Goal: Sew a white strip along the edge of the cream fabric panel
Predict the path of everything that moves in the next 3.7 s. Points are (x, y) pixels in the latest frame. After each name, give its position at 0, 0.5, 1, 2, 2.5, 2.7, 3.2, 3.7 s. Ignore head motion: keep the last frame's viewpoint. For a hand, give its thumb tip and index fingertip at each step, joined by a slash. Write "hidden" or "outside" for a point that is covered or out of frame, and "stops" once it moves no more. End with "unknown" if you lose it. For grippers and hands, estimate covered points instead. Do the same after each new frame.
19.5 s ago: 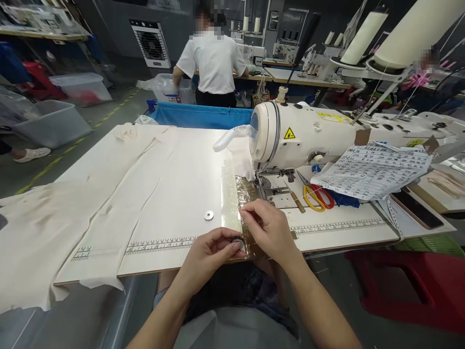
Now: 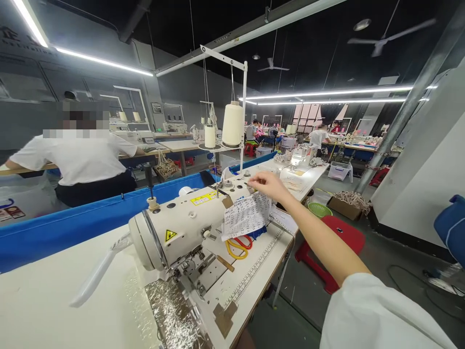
wooden-handled awl: (225, 263) (225, 263) (225, 263) hidden hidden outside outside outside
right hand: (248, 183)/(250, 184) (220, 178)/(225, 181) (222, 179)/(223, 184) (217, 268)/(218, 260) outside outside outside outside

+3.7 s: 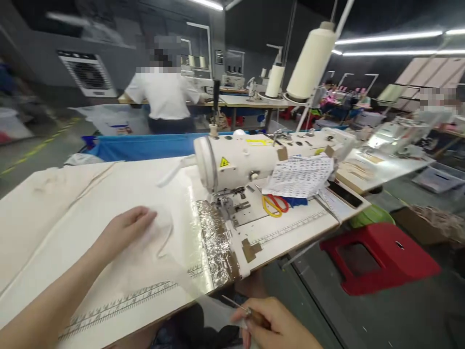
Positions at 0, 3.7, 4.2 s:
sheer white fabric strip: (160, 257) (233, 250) (235, 249)
left hand: (159, 213)/(148, 228) (220, 230)/(222, 219) (221, 231)/(223, 219)

